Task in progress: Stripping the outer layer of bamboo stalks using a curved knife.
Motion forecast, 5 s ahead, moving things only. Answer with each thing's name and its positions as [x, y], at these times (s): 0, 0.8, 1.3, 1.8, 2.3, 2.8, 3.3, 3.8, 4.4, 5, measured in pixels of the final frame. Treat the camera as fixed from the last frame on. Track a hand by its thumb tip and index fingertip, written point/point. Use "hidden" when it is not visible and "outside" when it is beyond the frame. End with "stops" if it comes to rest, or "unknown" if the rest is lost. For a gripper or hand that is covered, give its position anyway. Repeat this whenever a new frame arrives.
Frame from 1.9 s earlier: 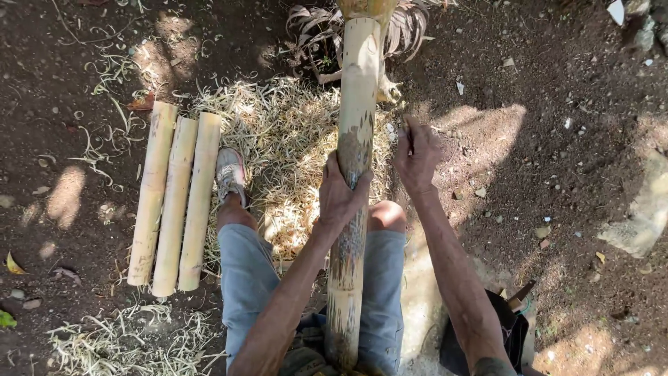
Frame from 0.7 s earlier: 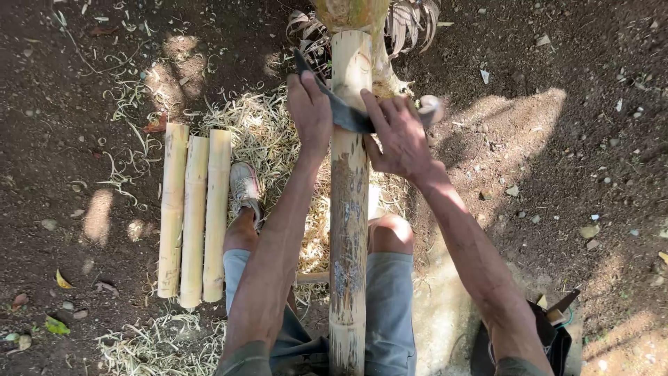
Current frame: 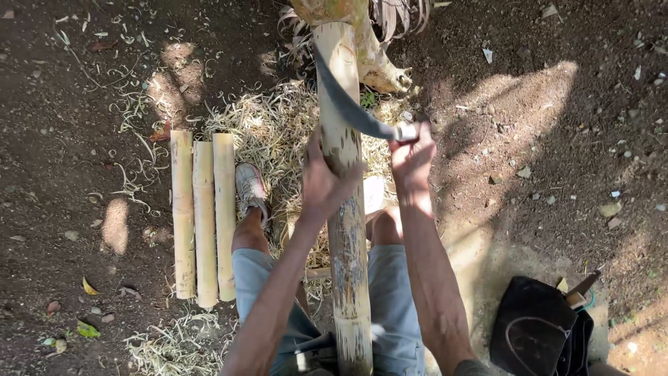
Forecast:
curved knife: [363, 121] [395, 180] [407, 150] [362, 107] [367, 81] [369, 44] [355, 91] [353, 90] [351, 70] [350, 49]
long bamboo stalk: [345, 201] [349, 216] [344, 206] [349, 191] stops
left hand: [364, 161]/[320, 123] [358, 126]/[322, 104] [339, 128]/[348, 119] [286, 74]/[303, 89] [297, 61]/[310, 67] [304, 38]/[309, 46] [283, 66]/[300, 73] [282, 65]/[300, 72] [276, 48]/[293, 59] [275, 32]/[287, 34]
right hand: [428, 123]/[412, 128] [433, 187]/[428, 179] [439, 159]/[441, 160] [438, 48]/[430, 52] [440, 15]/[425, 30] outside [424, 37]/[421, 41] [416, 32]/[401, 46] [417, 11]/[405, 18] outside/[410, 7]

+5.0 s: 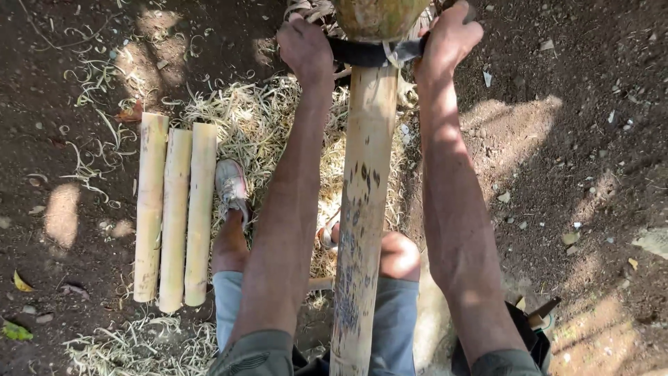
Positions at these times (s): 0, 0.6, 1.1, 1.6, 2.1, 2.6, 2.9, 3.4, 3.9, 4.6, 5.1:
curved knife: [380, 53] [382, 63] [377, 77] [381, 62] [369, 114] [372, 89] [376, 64] [369, 104] [373, 86] [374, 76] [368, 102]
left hand: [302, 20]/[315, 25] [301, 31]/[314, 37] [302, 41]/[315, 52] [302, 18]/[313, 27] [297, 63]/[310, 76] [295, 40]/[313, 61] [297, 24]/[317, 38] [298, 45]/[312, 66] [299, 30]/[316, 49] [303, 17]/[317, 39] [304, 37]/[314, 58]
right hand: [461, 7]/[451, 18] [473, 7]/[463, 18] [466, 11]/[457, 18] [471, 5]/[455, 19] [442, 73]/[426, 78] [447, 46]/[436, 54] [455, 24]/[437, 32] [436, 72]/[422, 80] [447, 48]/[432, 59] [447, 62]/[429, 60] [436, 80]/[421, 93]

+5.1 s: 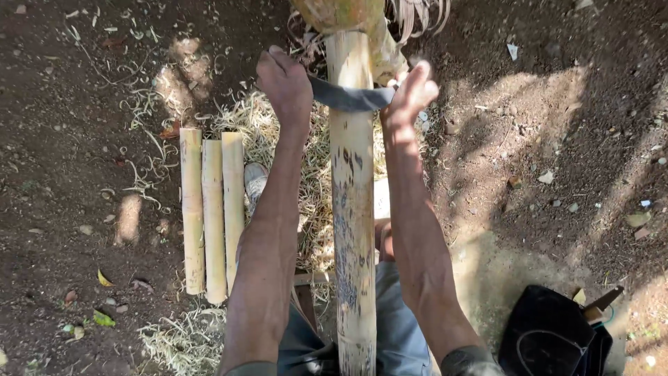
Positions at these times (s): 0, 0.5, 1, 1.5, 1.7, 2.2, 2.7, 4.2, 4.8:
curved knife: [353, 99] [352, 96] [354, 91] [353, 93] [353, 97] [356, 99] [358, 79] [358, 59] [352, 108]
left hand: [277, 50]/[291, 67] [275, 50]/[292, 67] [275, 43]/[290, 65] [279, 44]/[294, 61] [278, 44]/[293, 59] [283, 42]/[296, 56] [278, 22]/[291, 41] [267, 27]/[288, 38] [273, 64]/[289, 76]
right hand: [423, 65]/[411, 81] [423, 55]/[409, 68] [422, 47]/[406, 58] [418, 60]/[406, 70] [415, 57]/[400, 63] [418, 63]/[403, 69] [420, 38]/[409, 43] outside/[416, 10] [417, 66]/[409, 70]

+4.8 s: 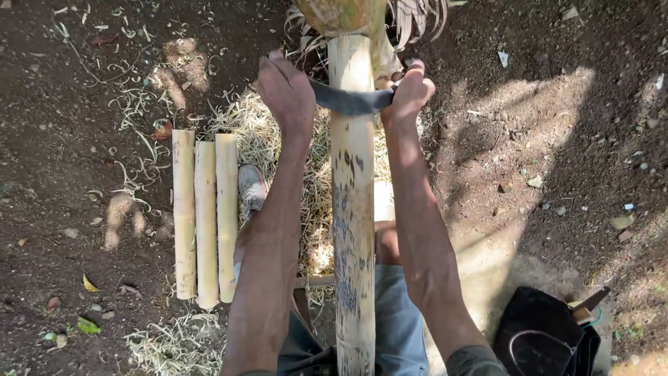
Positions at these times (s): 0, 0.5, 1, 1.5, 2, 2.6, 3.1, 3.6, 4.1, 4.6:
curved knife: [354, 102] [340, 127] [344, 143] [353, 120] [354, 95] [357, 89] [363, 63] [367, 102] [363, 96] [364, 103]
long bamboo stalk: [353, 207] [348, 212] [368, 220] [368, 214] stops
left hand: [276, 56]/[292, 69] [368, 243]/[329, 207] [376, 252]/[370, 228] [292, 149]/[310, 153] [287, 79]/[305, 91] [289, 75]/[303, 81] [298, 46]/[308, 54] [296, 77]/[310, 85] stops
right hand: [417, 62]/[410, 66] [411, 82]/[401, 83] [399, 90]/[407, 85] [427, 61]/[417, 64] [428, 30]/[418, 37] [427, 27]/[420, 35] outside/[431, 13] [435, 50]/[435, 50] [425, 46]/[435, 43] [430, 55]/[435, 56]

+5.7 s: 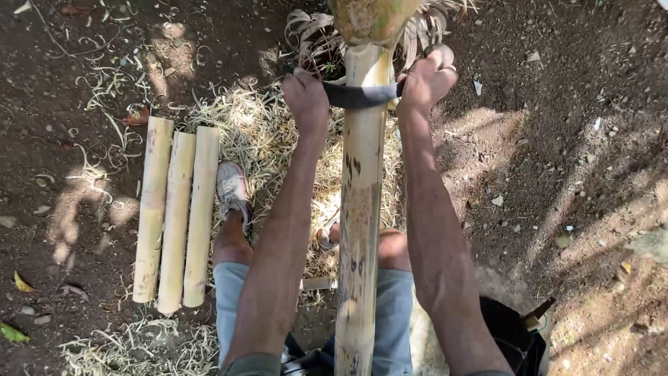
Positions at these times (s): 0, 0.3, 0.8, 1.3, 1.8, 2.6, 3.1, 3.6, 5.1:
curved knife: [363, 97] [365, 84] [368, 81] [359, 100] [354, 99] [370, 72] [357, 102] [364, 77] [362, 85]
left hand: [302, 70]/[312, 81] [300, 56]/[312, 67] [305, 42]/[314, 53] [300, 65]/[312, 75] [296, 68]/[307, 78] [308, 37]/[314, 52] [296, 74]/[309, 89] [298, 50]/[311, 65] [295, 52]/[311, 69]
right hand: [437, 51]/[426, 59] [441, 37]/[440, 46] [434, 43]/[432, 44] [413, 72]/[416, 69] [416, 68]/[408, 71] [439, 32]/[425, 38] [422, 62]/[424, 73] [438, 34]/[426, 46] [437, 42]/[425, 57]

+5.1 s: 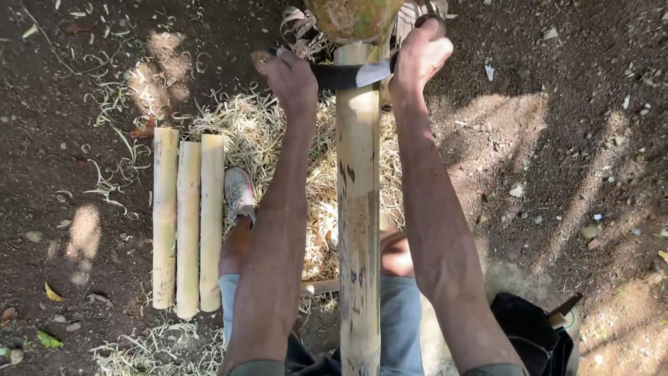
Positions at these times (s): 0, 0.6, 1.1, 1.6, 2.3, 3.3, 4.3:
curved knife: [356, 76] [351, 93] [353, 93] [353, 72] [350, 105] [360, 65] [357, 71]
left hand: [283, 48]/[300, 65] [283, 56]/[294, 60] [284, 54]/[298, 69] [280, 36]/[294, 51] [287, 67]/[296, 74] [288, 22]/[296, 32] [284, 28]/[294, 43]
right hand: [433, 24]/[422, 41] [426, 44]/[406, 60] [424, 49]/[411, 60] [421, 23]/[410, 38] [416, 72]/[402, 83] [417, 28]/[408, 26] [421, 26]/[409, 34]

